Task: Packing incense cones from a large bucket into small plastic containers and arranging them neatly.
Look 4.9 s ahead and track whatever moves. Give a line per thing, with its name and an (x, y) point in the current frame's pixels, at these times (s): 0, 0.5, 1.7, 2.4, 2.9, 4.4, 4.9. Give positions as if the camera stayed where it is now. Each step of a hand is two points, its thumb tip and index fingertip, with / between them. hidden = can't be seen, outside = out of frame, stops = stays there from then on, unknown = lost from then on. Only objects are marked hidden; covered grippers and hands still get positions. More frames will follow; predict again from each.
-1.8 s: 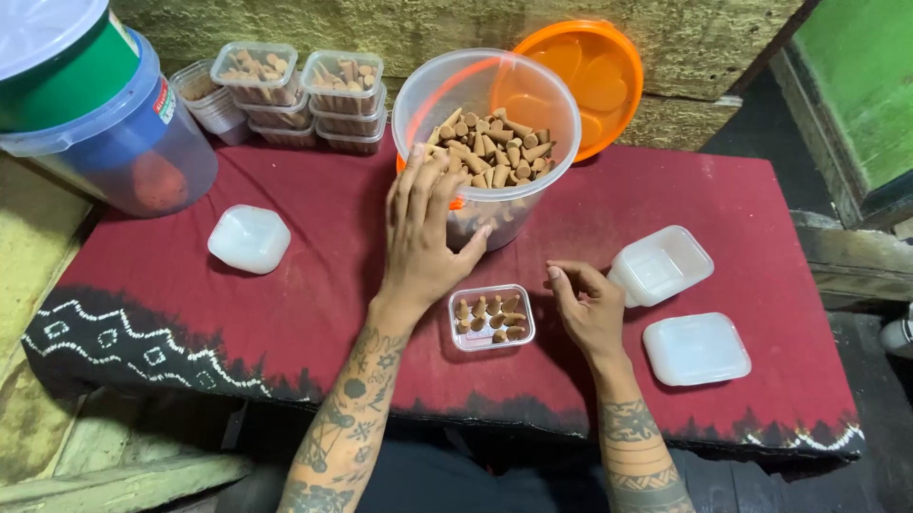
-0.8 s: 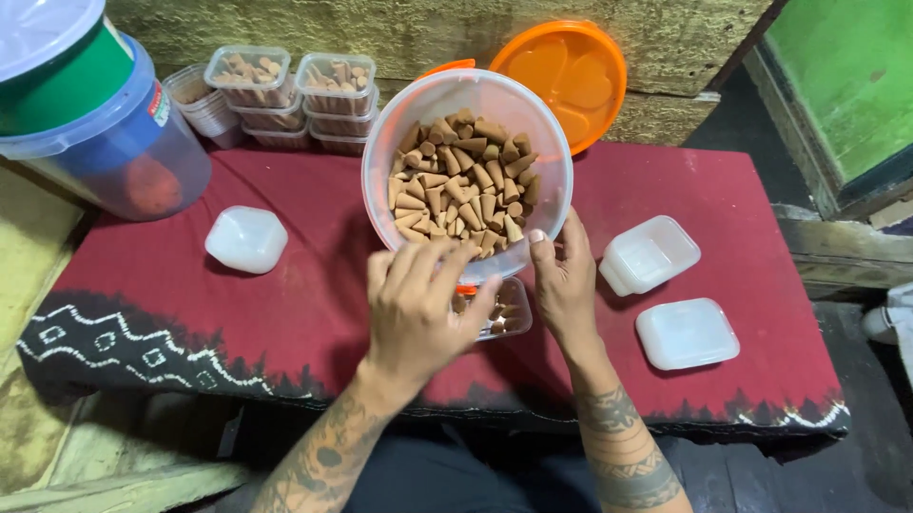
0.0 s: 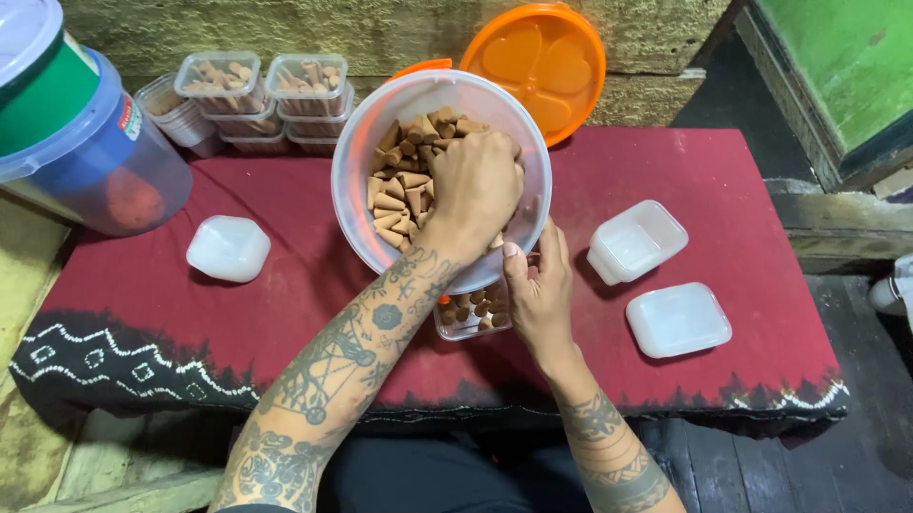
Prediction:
clear bucket of incense cones with orange handle: (439, 178) (453, 159) (439, 148) stops
brown incense cone: hidden hidden (413, 301) (462, 324) stops
brown incense cone: hidden hidden (401, 326) (407, 306) hidden (456, 311) (450, 311)
left hand: (506, 162)/(513, 172) (504, 151)/(512, 138) (389, 295)/(382, 318) (456, 328)/(451, 316) (466, 325)/(465, 316) (466, 310)/(459, 300) (469, 304)/(468, 294)
right hand: (510, 246)/(537, 199) (522, 216)/(540, 180) (528, 232)/(511, 216) (548, 264)/(525, 261) (540, 265)/(521, 264) (527, 265)/(510, 266) (526, 264)/(509, 265)

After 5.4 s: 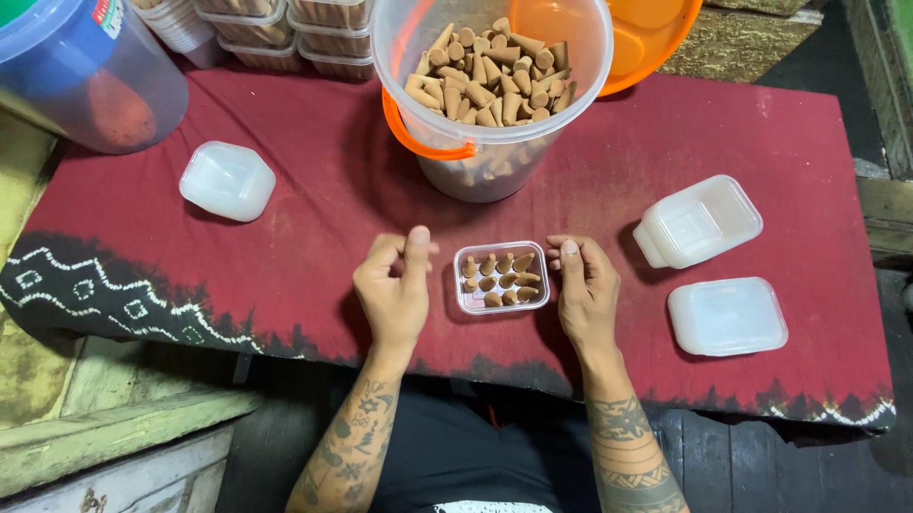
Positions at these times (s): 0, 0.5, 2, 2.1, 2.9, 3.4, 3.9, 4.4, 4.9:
clear bucket of incense cones with orange handle: (489, 86) (492, 76) (519, 147) (522, 148) (475, 100) (489, 112) (487, 95) (490, 79) (517, 114)
brown incense cone: hidden hidden hidden hidden (507, 283) (493, 295) (476, 297) stops
left hand: (426, 231)/(432, 252) (431, 100)/(365, 36) (513, 259)/(417, 172) (516, 259)/(421, 172) (430, 170)/(345, 100) (437, 196)/(355, 115) (429, 154)/(350, 91) (460, 129)/(384, 46) (438, 188)/(375, 80)
right hand: (571, 241)/(550, 238) (573, 243)/(554, 241) (547, 77)/(565, 71) (556, 82)/(567, 72) (509, 300)/(507, 293) (488, 302)/(491, 292) (573, 258)/(567, 252) (567, 260)/(555, 255) (579, 259)/(566, 247)

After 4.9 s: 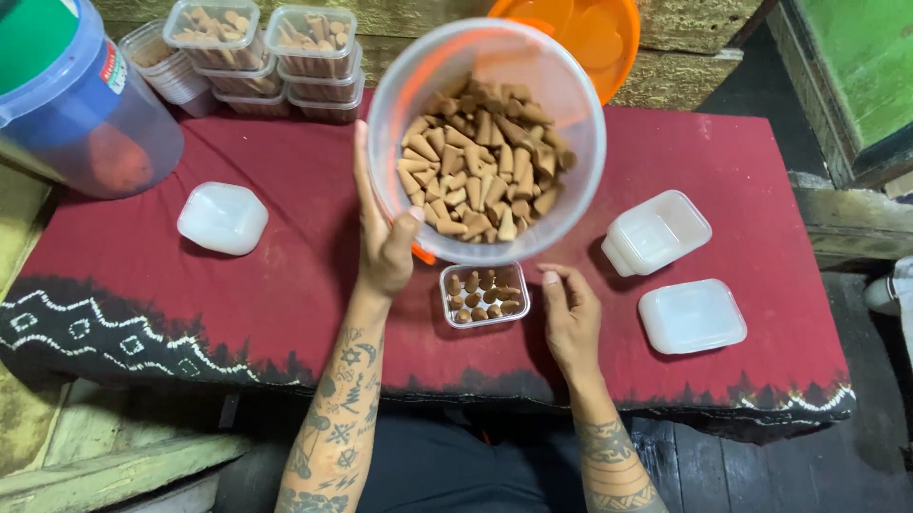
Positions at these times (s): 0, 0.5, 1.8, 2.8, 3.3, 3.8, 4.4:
clear bucket of incense cones with orange handle: (485, 145) (502, 182) (504, 196) (496, 199) (493, 200) (490, 199) (497, 178)
left hand: (420, 212)/(360, 122) (433, 268)/(379, 175) (516, 216)/(516, 155) (481, 214)/(490, 199) (474, 228)/(471, 224) (489, 281)/(477, 271) (487, 256)/(481, 228)
right hand: (553, 272)/(540, 262) (589, 209)/(653, 170) (570, 245)/(619, 212) (556, 247)/(606, 212) (553, 249)/(601, 214) (551, 248)/(603, 212) (565, 224)/(612, 185)

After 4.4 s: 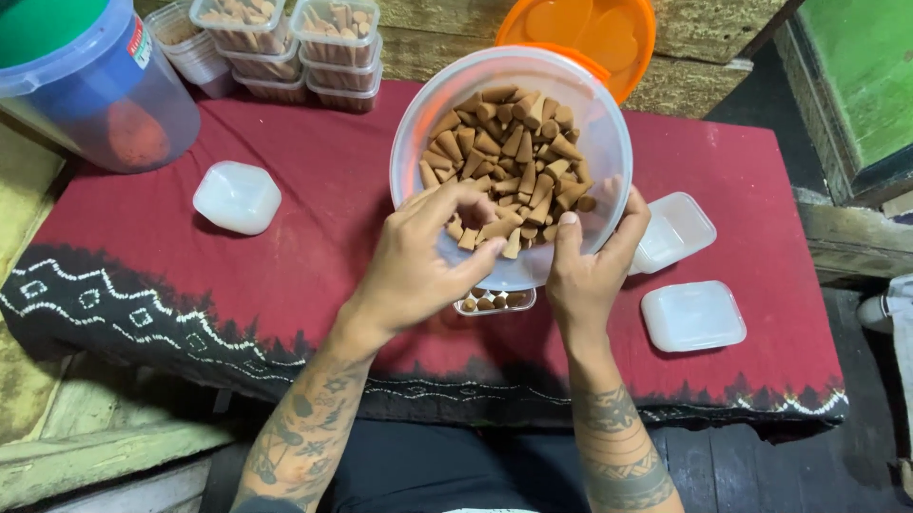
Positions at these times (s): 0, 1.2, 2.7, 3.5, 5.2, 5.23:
clear bucket of incense cones with orange handle: (511, 168) (526, 116) (526, 117) (526, 118) (512, 154) (513, 153)
brown incense cone: (498, 228) (480, 268) (469, 275) (477, 271) stops
left hand: (500, 241)/(496, 212) (470, 276)/(487, 250) (469, 278)/(467, 270) (433, 234)/(441, 228) (481, 261)/(454, 265) (480, 260)/(454, 265)
right hand: (575, 215)/(623, 179) (584, 125)/(616, 111) (593, 126)/(612, 111) (583, 148)/(611, 121) (531, 170)/(528, 157) (529, 173)/(527, 163)

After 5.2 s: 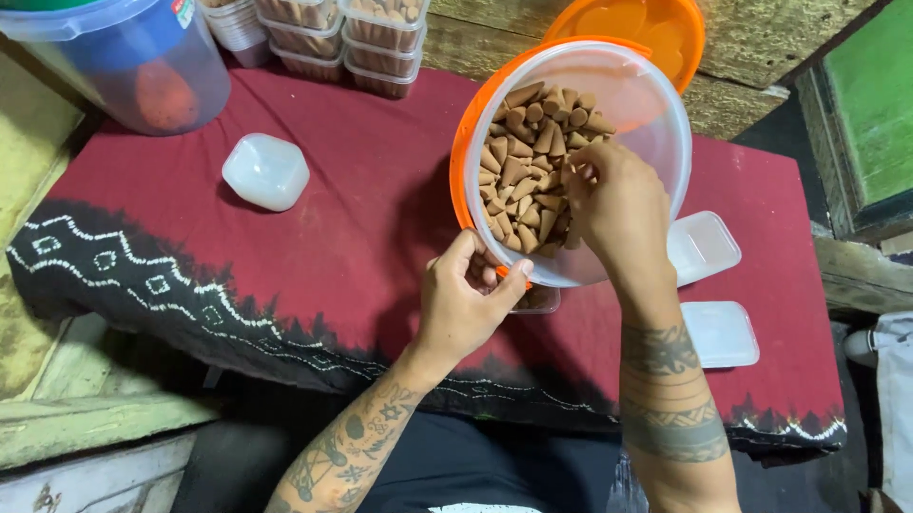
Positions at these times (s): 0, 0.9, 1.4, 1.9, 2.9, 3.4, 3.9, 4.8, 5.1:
clear bucket of incense cones with orange handle: (568, 162) (564, 149) (545, 112) (543, 122) stops
left hand: (526, 267)/(497, 269) (513, 224)/(489, 232) (501, 139)/(477, 153) (502, 282)/(503, 268) (528, 295)/(527, 288) (495, 267)/(495, 260) (508, 272)/(510, 266) (528, 298)/(531, 291) (526, 295)/(516, 277)
right hand: (573, 183)/(571, 172) (585, 223)/(594, 200) (553, 281)/(568, 269) (551, 294)/(565, 284) (524, 304)/(529, 290) (558, 291)/(567, 277) (517, 298)/(518, 272) (524, 303)/(532, 292) (546, 294)/(557, 287)

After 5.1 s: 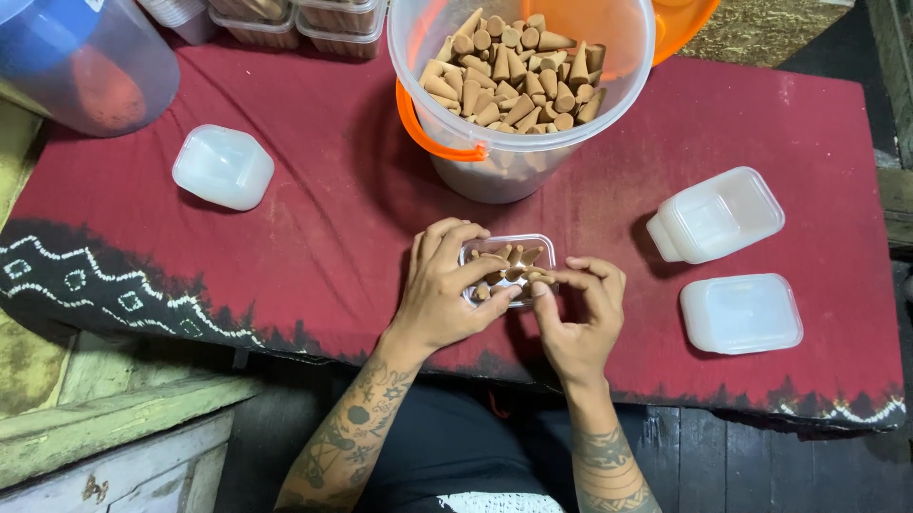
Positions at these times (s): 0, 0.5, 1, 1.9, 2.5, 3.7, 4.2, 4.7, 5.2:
brown incense cone: hidden (607, 265) (533, 255) (512, 263) (515, 249) stops
left hand: (514, 288)/(502, 268) (487, 284)/(494, 261) (482, 282)/(493, 263) (478, 278)/(492, 261) (479, 276)/(493, 256) (471, 254)/(481, 244) (470, 253)/(458, 272) (513, 303)/(458, 217) (485, 126)/(404, 57)
right hand: (540, 282)/(552, 274) (613, 266)/(612, 255) (530, 265)/(543, 252) (525, 298)/(517, 288) (520, 284)/(519, 250) (566, 272)/(572, 251) (565, 279)/(577, 293) (564, 292)/(683, 252) (583, 292)/(649, 245)

